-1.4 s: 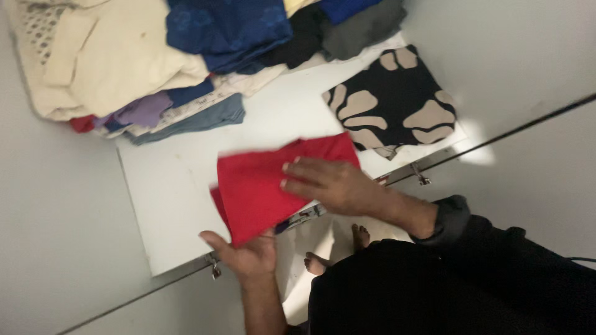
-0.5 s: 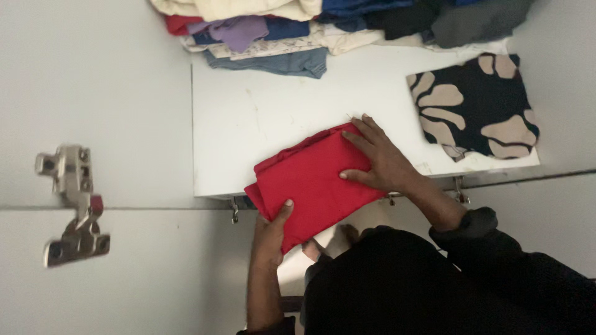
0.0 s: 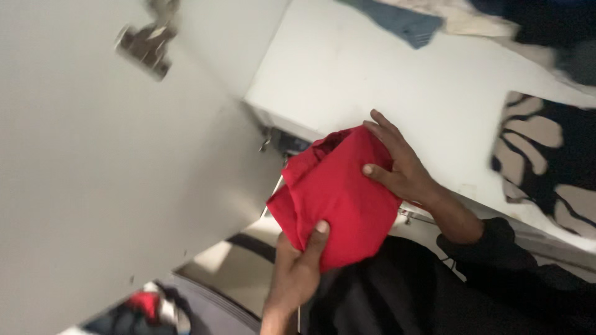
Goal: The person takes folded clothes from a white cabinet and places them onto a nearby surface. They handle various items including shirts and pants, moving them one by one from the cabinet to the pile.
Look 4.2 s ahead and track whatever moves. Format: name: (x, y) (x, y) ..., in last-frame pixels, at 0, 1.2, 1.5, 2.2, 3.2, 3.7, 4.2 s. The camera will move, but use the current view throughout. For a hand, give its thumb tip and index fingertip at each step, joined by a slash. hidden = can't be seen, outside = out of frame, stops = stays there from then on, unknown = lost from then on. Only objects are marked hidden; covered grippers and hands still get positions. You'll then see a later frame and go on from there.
folded red garment: (337, 197) outside outside outside outside outside outside
left hand: (323, 222)/(325, 209) outside outside outside outside outside outside
right hand: (362, 169)/(366, 123) outside outside outside outside outside outside

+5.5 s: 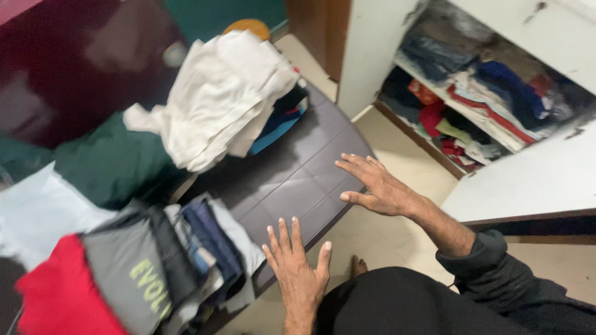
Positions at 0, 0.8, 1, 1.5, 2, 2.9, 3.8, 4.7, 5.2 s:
black and beige patterned garment: hidden outside outside outside outside outside outside (425, 44) (393, 102)
left hand: (329, 245)/(293, 219) (442, 168)/(421, 140) (466, 143)/(442, 118) (522, 94)/(496, 72) (548, 51)/(528, 35) outside outside (451, 32)/(427, 27) (387, 147)/(369, 144)
right hand: (344, 199)/(340, 165) (497, 133)/(503, 109) (543, 91)/(559, 72) outside outside outside outside (430, 77)/(411, 75) (398, 85)/(374, 103)

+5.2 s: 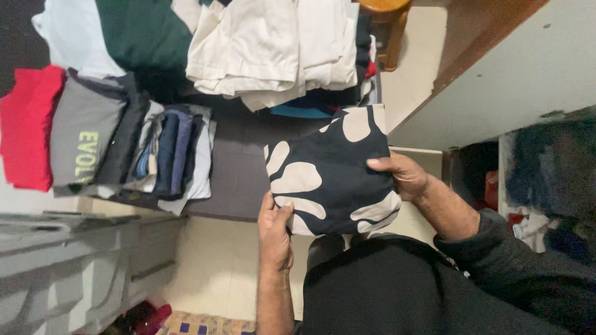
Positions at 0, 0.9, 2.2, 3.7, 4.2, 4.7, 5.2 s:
black and beige patterned garment: (332, 174) (172, 259) outside outside outside outside hidden
left hand: (291, 202)/(291, 183) (155, 266)/(197, 234) outside (33, 122)/(3, 94) (144, 211)/(124, 173) (213, 253)/(221, 214) (253, 243)/(273, 210)
right hand: (372, 162)/(349, 154) (225, 221)/(224, 214) (44, 90)/(58, 82) (80, 168)/(98, 129) (164, 198)/(190, 161) (229, 245)/(266, 218) (277, 249)/(312, 231)

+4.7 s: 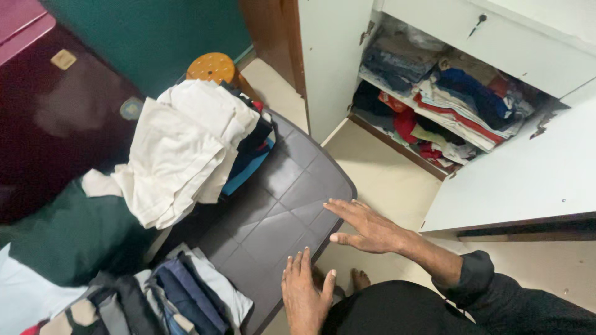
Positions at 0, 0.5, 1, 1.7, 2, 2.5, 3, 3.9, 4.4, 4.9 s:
left hand: (333, 273)/(304, 247) (342, 239)/(324, 209) (366, 202)/(346, 176) (422, 129)/(401, 114) (436, 70)/(422, 58) (469, 17)/(467, 4) outside outside outside outside
right hand: (334, 241)/(328, 205) (358, 211)/(357, 183) (400, 147)/(395, 123) (463, 45)/(459, 29) (499, 3)/outside outside outside outside outside outside

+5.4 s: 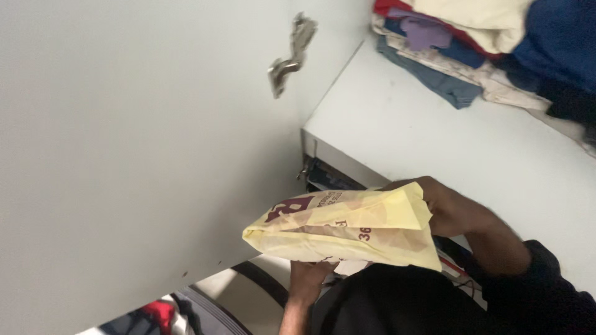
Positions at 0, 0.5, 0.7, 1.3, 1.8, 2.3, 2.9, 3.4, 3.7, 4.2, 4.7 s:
yellow printed bag: (346, 228) (257, 316) outside outside outside outside outside outside outside outside outside
left hand: (335, 260)/(331, 237) outside outside outside outside outside outside outside outside outside outside
right hand: (399, 229)/(379, 201) (293, 310)/(271, 294) outside outside outside outside outside outside outside outside outside/(271, 322)

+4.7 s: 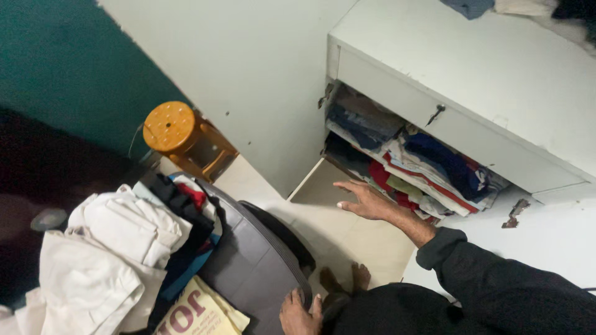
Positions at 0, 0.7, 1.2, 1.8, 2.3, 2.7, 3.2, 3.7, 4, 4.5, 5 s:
blue floral shirt: hidden outside outside outside outside outside (437, 42) (368, 122) (316, 185) (288, 242) (286, 276)
left hand: (318, 296)/(294, 285) (352, 208)/(341, 191) (421, 117)/(413, 102) (445, 68)/(440, 55) (459, 51)/(451, 46) outside/(459, 9) outside (359, 124)/(318, 106) (302, 213)/(259, 200) (277, 284)/(233, 280) (277, 314)/(236, 316)
right hand: (339, 207)/(335, 184) (421, 120)/(424, 94) outside outside outside outside (493, 4)/outside (393, 97)/(367, 87) (327, 185)/(304, 164) (286, 249)/(272, 241) (278, 280)/(269, 273)

